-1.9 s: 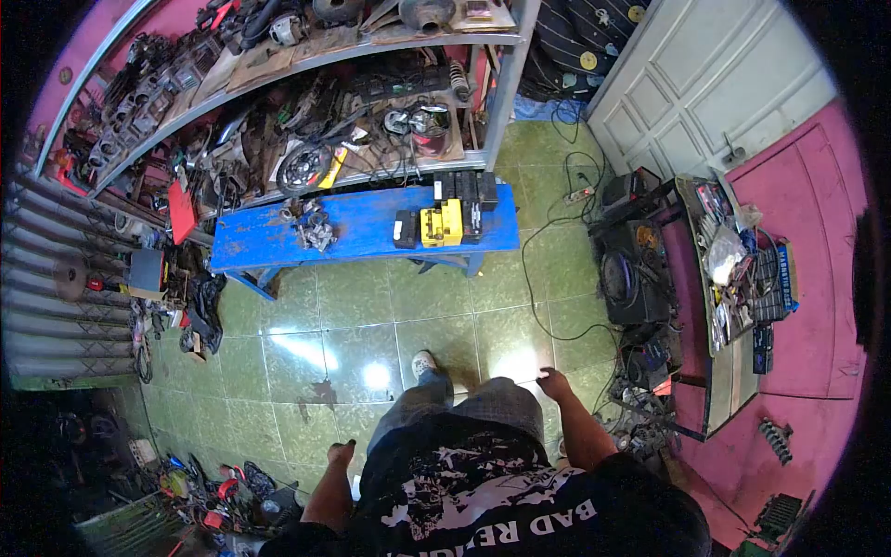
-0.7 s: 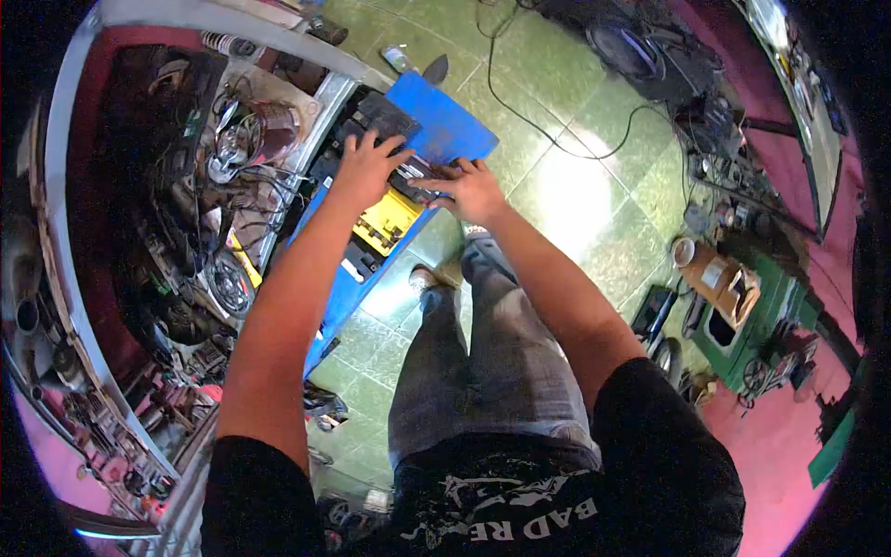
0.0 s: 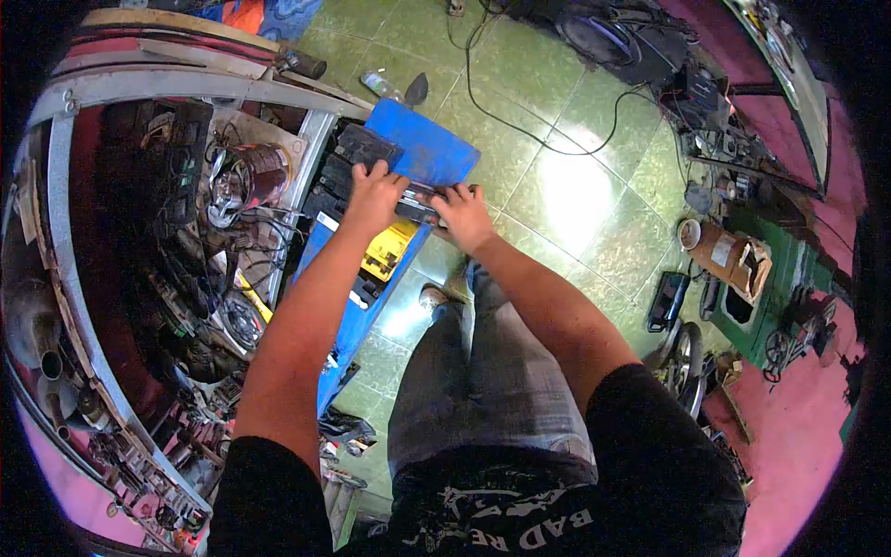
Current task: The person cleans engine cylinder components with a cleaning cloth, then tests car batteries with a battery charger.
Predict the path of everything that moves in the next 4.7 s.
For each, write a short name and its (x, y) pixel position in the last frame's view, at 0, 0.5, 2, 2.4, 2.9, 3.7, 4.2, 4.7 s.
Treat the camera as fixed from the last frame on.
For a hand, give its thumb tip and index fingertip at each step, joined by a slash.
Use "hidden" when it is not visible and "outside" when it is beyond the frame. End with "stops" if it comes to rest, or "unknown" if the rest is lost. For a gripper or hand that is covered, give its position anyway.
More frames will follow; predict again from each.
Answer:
black battery with blue and white labels: (419, 203) (501, 329) (133, 483) (127, 471) (122, 448) (123, 456) stops
small dark cleaning cloth: hidden hidden hidden (124, 453) (122, 435) (125, 477) (125, 461) (139, 468)
left hand: (393, 206)/(404, 188) (474, 338)/(483, 310) (143, 483)/(124, 480) (131, 473)/(116, 463) (133, 456)/(128, 440) (142, 460)/(126, 450) stops
right hand: (436, 229)/(425, 199) (514, 351)/(507, 329) (128, 471)/(113, 470) (121, 452)/(112, 450) (127, 433)/(124, 424) (127, 470)/(122, 472) (138, 457)/(130, 460) (136, 457)/(128, 463)

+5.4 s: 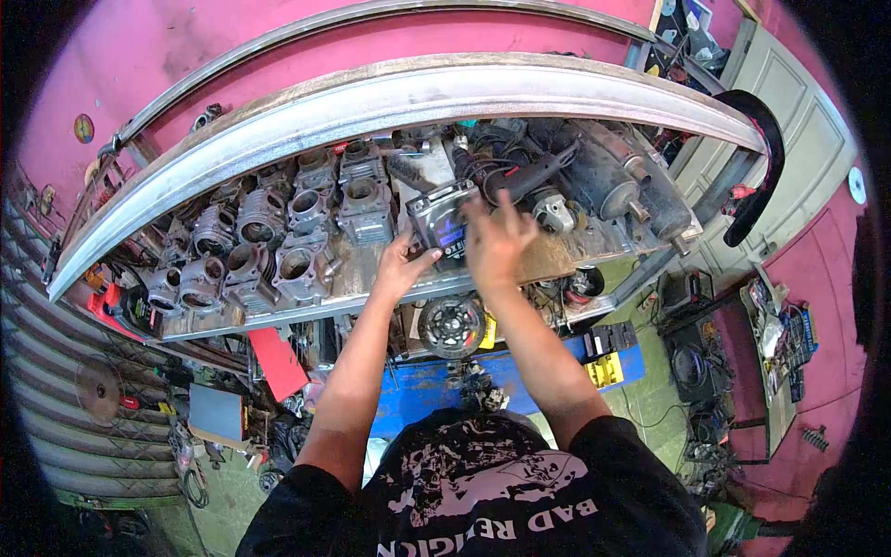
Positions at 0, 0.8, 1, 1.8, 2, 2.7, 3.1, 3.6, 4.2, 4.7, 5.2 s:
small dark cleaning cloth: (469, 206) (473, 201) (447, 223) (508, 230) (525, 232) (519, 234) (498, 244) (433, 242) hidden hidden (479, 254)
left hand: (438, 255)/(429, 230) (439, 257)/(426, 231) (439, 260)/(429, 231) (431, 262)/(420, 226) (434, 261)/(413, 227) (438, 274)/(413, 191) (437, 272)/(411, 187) (437, 260)/(410, 188) (438, 259)/(410, 189) (441, 266)/(411, 187) (436, 272)/(405, 190)
right hand: (467, 225)/(461, 212) (468, 225)/(458, 214) (464, 235)/(454, 220) (481, 267)/(493, 208) (464, 278)/(494, 244) (519, 243)/(518, 235) (509, 240)/(504, 229) (435, 264)/(427, 238) (431, 268)/(437, 232) (439, 261)/(439, 227) (488, 265)/(486, 254)

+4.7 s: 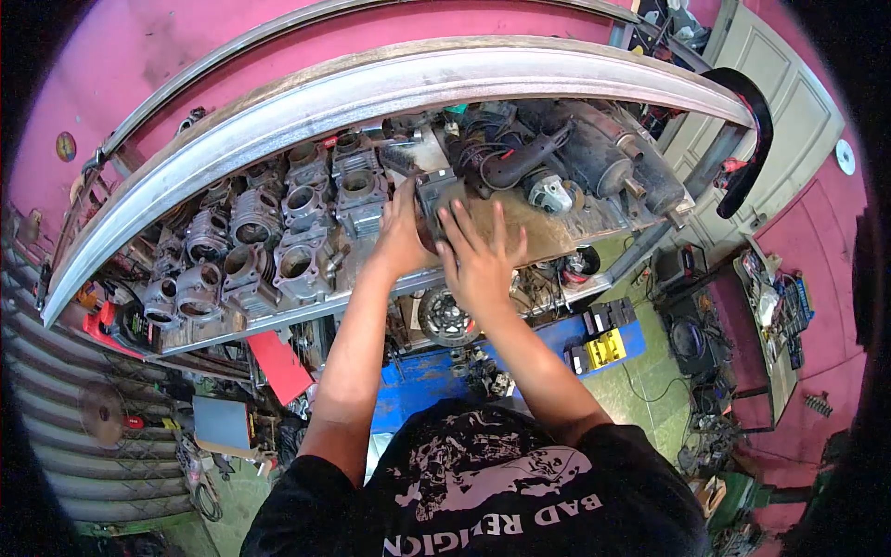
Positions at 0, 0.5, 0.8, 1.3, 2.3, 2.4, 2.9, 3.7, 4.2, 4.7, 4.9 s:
black battery with blue and white labels: (440, 207) (442, 212) (442, 219) (434, 231) (449, 217) (447, 216) (443, 212) (442, 213) (448, 216) stops
small dark cleaning cloth: hidden (483, 237) (513, 225) (511, 226) (508, 229) (499, 217) (485, 213) (457, 205) (471, 241) (446, 256) (479, 201)
left hand: (446, 253)/(410, 175) (440, 259)/(404, 178) (442, 268)/(408, 185) (435, 276)/(403, 199) (439, 267)/(411, 195) (440, 265)/(410, 193) (437, 254)/(404, 190) (438, 261)/(404, 190) stops
right hand: (445, 247)/(443, 213) (492, 248)/(490, 238) (512, 245)/(506, 220) (463, 259)/(448, 185) (518, 236)/(516, 228) (504, 221)/(505, 210) (435, 223)/(436, 205) (460, 223)/(458, 207) (468, 248)/(462, 236) (464, 254)/(462, 248) (473, 221)/(474, 215)

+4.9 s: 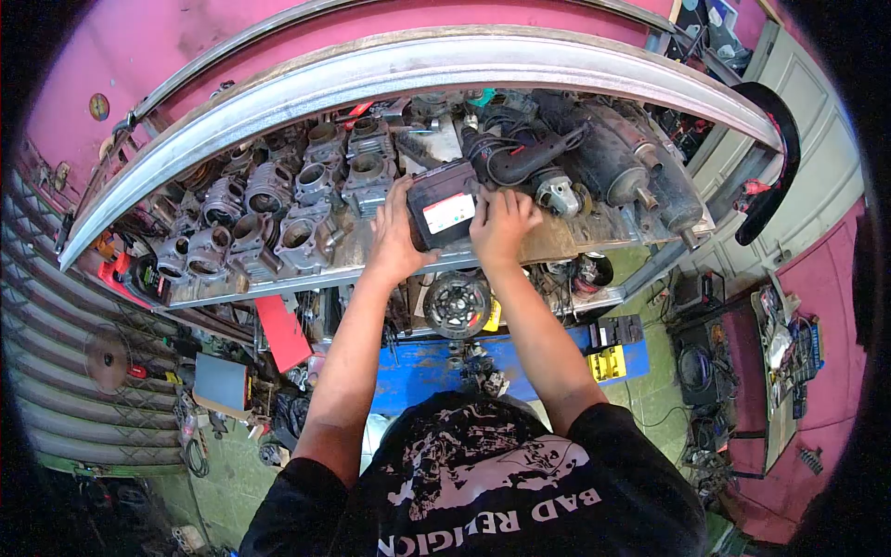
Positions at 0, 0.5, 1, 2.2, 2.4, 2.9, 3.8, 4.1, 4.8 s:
black battery with blue and white labels: (446, 206) (447, 208) (448, 212) (433, 207) (436, 196) (437, 199) (437, 205) (444, 209) (424, 210)
small dark cleaning cloth: (479, 194) (499, 207) hidden (433, 186) (424, 226) (449, 234) (457, 206) (477, 223) hidden
right hand: (472, 213)/(473, 207) (512, 224)/(514, 194) (464, 237)/(487, 180) (451, 210)/(440, 192) (442, 240)/(427, 225) (461, 246)/(447, 229) (474, 222)/(460, 209) (481, 237)/(479, 228) (447, 201)/(454, 191)

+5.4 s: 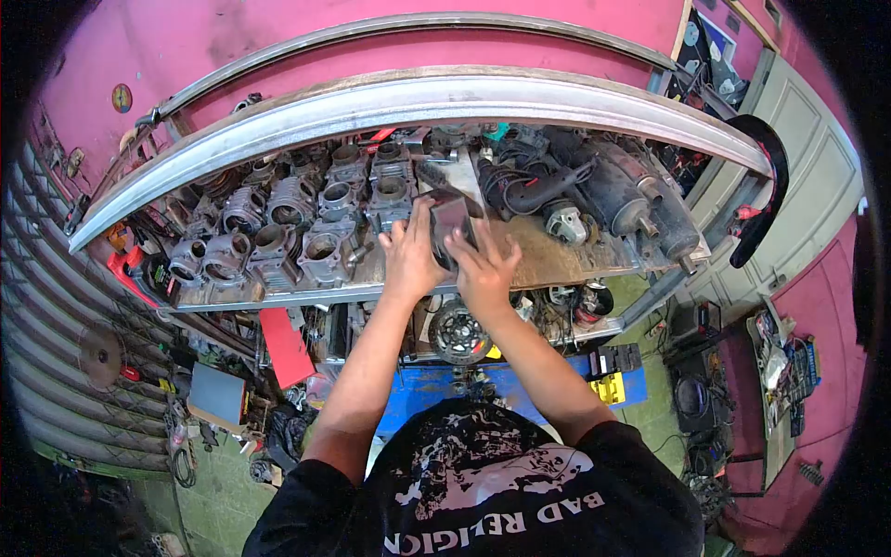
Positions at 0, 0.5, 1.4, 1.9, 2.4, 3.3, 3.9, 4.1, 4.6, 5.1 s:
black battery with blue and white labels: (450, 228) (446, 230) (444, 239) (444, 240) (440, 246) (442, 294) (461, 252) (461, 234) stops
small dark cleaning cloth: hidden (454, 247) (462, 258) (473, 269) (523, 231) (523, 231) (522, 229) (521, 228) (520, 226) (483, 196)
left hand: (448, 264)/(424, 199) (442, 267)/(418, 202) (445, 278)/(421, 205) (442, 278)/(422, 207) (438, 290)/(422, 223) (423, 304)/(426, 299) (443, 286)/(447, 206) (450, 270)/(445, 192) (450, 277)/(448, 197) (453, 278)/(444, 192)
right hand: (464, 254)/(451, 238) (460, 258)/(448, 244) (475, 273)/(468, 254) (483, 285)/(481, 273) (483, 248)/(500, 239) (448, 316)/(464, 269) (479, 283)/(477, 196) (484, 264)/(474, 191) (524, 240)/(516, 230) (498, 214)/(492, 199)

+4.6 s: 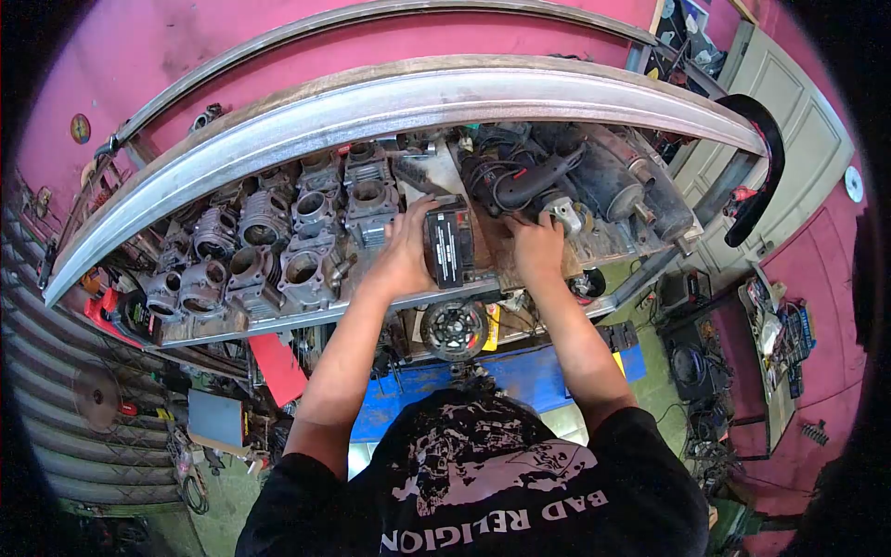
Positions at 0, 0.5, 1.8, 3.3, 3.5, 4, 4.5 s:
small dark cleaning cloth: (512, 223) (476, 200) (465, 260) (470, 266) (470, 273) (470, 276) (456, 208)
right hand: (517, 237)/(507, 226) (493, 217)/(485, 201) (476, 266)/(473, 253) (474, 275)/(478, 264) (473, 279)/(477, 268) (479, 287)/(475, 270) (472, 232)/(463, 209)

